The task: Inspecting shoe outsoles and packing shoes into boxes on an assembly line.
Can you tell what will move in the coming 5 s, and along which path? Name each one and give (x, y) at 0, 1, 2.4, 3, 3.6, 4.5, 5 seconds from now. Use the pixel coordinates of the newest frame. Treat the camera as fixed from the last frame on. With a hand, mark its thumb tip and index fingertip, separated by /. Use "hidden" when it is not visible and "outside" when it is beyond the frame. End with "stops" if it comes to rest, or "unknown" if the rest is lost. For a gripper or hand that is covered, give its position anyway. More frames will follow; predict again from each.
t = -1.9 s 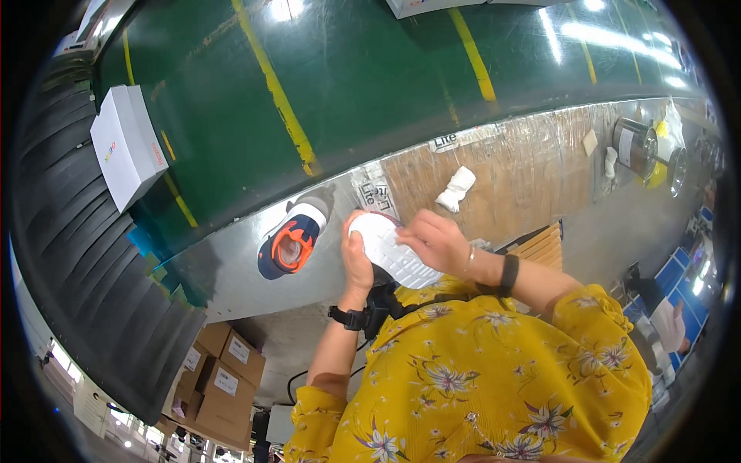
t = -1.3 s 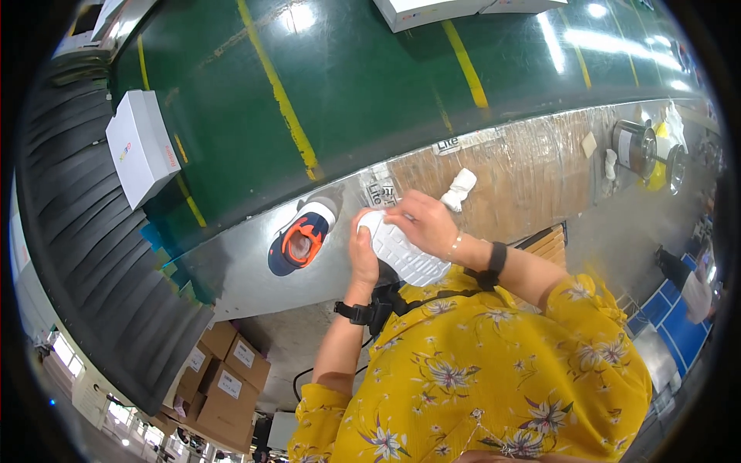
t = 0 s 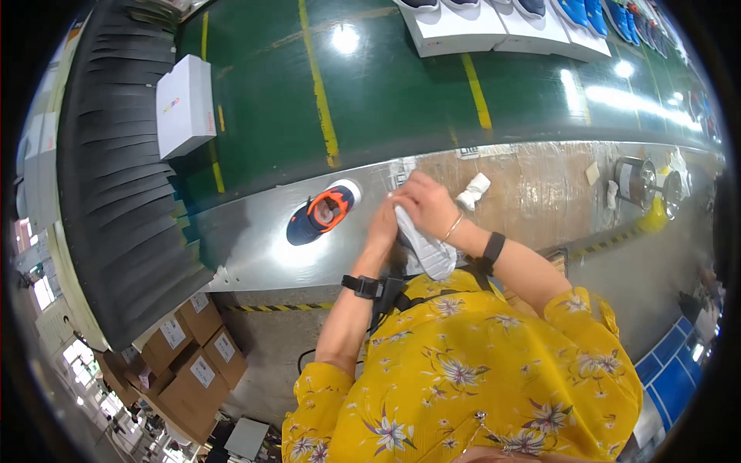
navy sneaker with orange collar and white sole: (425, 241) (358, 221) (140, 117) stops
navy sneaker with orange collar and white sole: (322, 214) (319, 209) (154, 108) stops
pair of black sneakers with white soles: (440, 3) (440, 3) outside outside (361, 183) (375, 185) (379, 210)
rolled white cloth: (474, 191) (474, 191) (474, 191) (493, 196) (474, 186) (494, 181) (412, 199)
crumpled white wipe: hidden (467, 179) (492, 151) (554, 181) stops
left hand: (386, 194)/(399, 193) (353, 213)/(353, 193) outside (369, 1)/outside (333, 230)/(326, 207) (346, 208)/(360, 192) (359, 226)/(381, 218)
right hand: (399, 204)/(402, 201) (465, 164)/(468, 164) (502, 145)/(508, 143) (483, 199)/(495, 183) (462, 193)/(467, 183) (477, 184)/(481, 177) (407, 213)/(398, 199)

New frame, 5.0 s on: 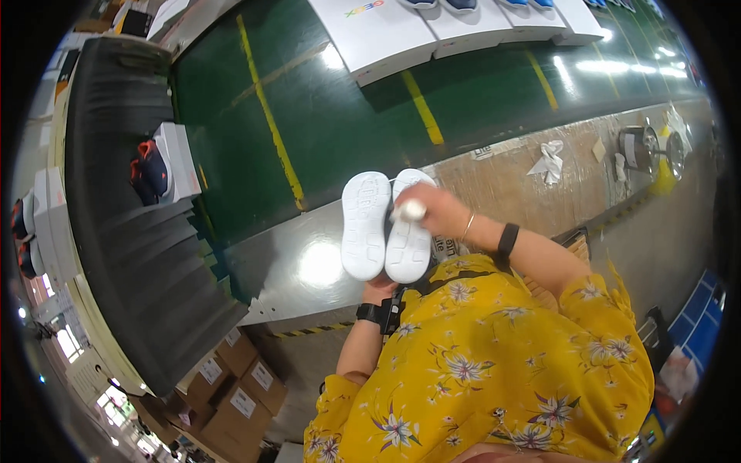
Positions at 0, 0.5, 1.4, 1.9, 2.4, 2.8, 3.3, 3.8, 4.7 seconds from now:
pair of black sneakers with white soles: (387, 226) (405, 230) (414, 227) (419, 222) (416, 230) (412, 227) (396, 228) (392, 227) (405, 224)
rolled white cloth: (411, 211) (416, 209) (396, 262) (366, 269) (408, 171) (432, 214) (498, 202) (524, 205) (524, 205)
crumpled white wipe: (548, 162) (548, 162) (548, 162) (548, 162) (548, 162) (548, 162) (548, 162) (542, 161) (408, 251)
left hand: (369, 245)/(390, 233) (380, 248)/(398, 234) (391, 244)/(398, 226) (393, 248)/(398, 230) (385, 246)/(398, 232) (384, 246)/(398, 232) (380, 250)/(396, 239) (377, 251)/(393, 241) (385, 238)/(404, 226)
right hand: (409, 225)/(397, 214) (418, 223)/(402, 212) (401, 254)/(378, 248) (375, 250)/(354, 251) (411, 186)/(403, 172) (435, 226)/(422, 217) (494, 203)/(499, 189) (547, 153)/(546, 149) (418, 244)/(413, 240)

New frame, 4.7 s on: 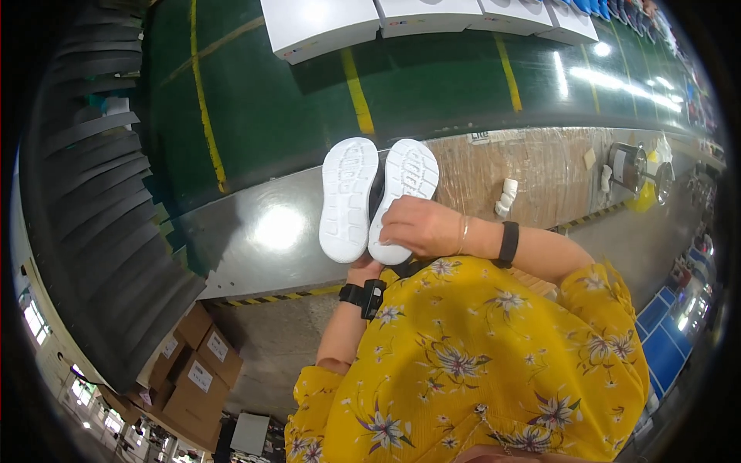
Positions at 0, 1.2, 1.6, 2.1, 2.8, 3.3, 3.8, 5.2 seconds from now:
pair of black sneakers with white soles: (376, 200) (377, 198) (370, 202) (363, 192) (365, 198) (367, 197) (349, 141) (231, 14)
crumpled white wipe: (384, 237) hidden (464, 145) (540, 150) (549, 165) stops
left hand: (354, 215)/(376, 202) (354, 220)/(371, 211) (358, 204)/(371, 195) (356, 198)/(366, 186) (371, 186)/(374, 168) (366, 178)/(367, 159) (316, 181)/(338, 132) outside
right hand: (396, 231)/(391, 226) (410, 207)/(396, 201) (488, 137)/(486, 133) (552, 165)/(551, 160) (505, 177)/(503, 172) (506, 178)/(503, 173) (496, 180)/(496, 177) (466, 147)/(465, 142)

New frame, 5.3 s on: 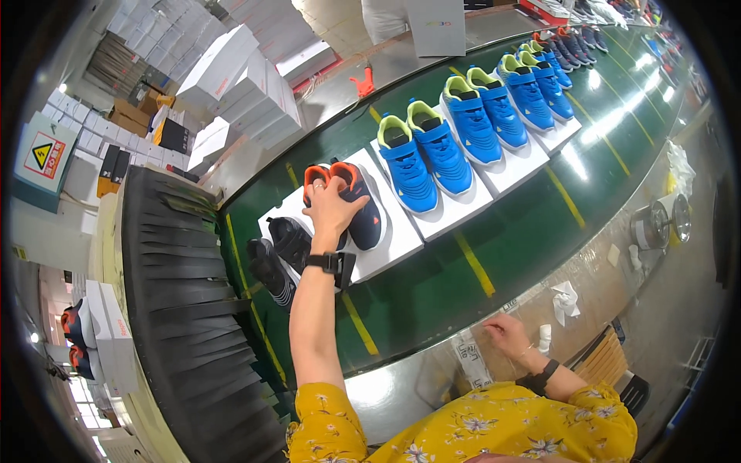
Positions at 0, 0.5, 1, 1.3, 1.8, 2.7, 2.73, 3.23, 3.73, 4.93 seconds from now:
pair of navy sneakers with orange collars: (347, 206) (371, 355) (401, 392) (413, 399) (437, 396) (449, 395) (450, 395) (444, 392) (392, 352) (313, 240)
rolled white cloth: (544, 338) (544, 338) (546, 326) (546, 328) (480, 353) (473, 360) (473, 375) (458, 398) (486, 309) (516, 295)
pair of blue sneakers with lime collars: (424, 157) (424, 157) (424, 157) (424, 157) (424, 157) (424, 157) (424, 157) (424, 157) (424, 157) (405, 207)
left hand: (365, 203)/(342, 189) (363, 337)/(345, 305) (403, 455)/(388, 431) (425, 395)/(411, 370) (443, 389)/(433, 369) (450, 392)/(444, 375) (452, 393)/(445, 376) (449, 393)/(443, 376) (375, 352)/(380, 331) (395, 207)/(364, 187)
right hand: (487, 328)/(486, 325) (500, 335)/(499, 331) (547, 330)/(552, 315) (542, 331)/(553, 313) (476, 377)/(470, 360) (460, 379)/(456, 368) (456, 395)/(449, 384) (445, 398)/(438, 392) (476, 317)/(477, 308) (523, 308)/(519, 293)

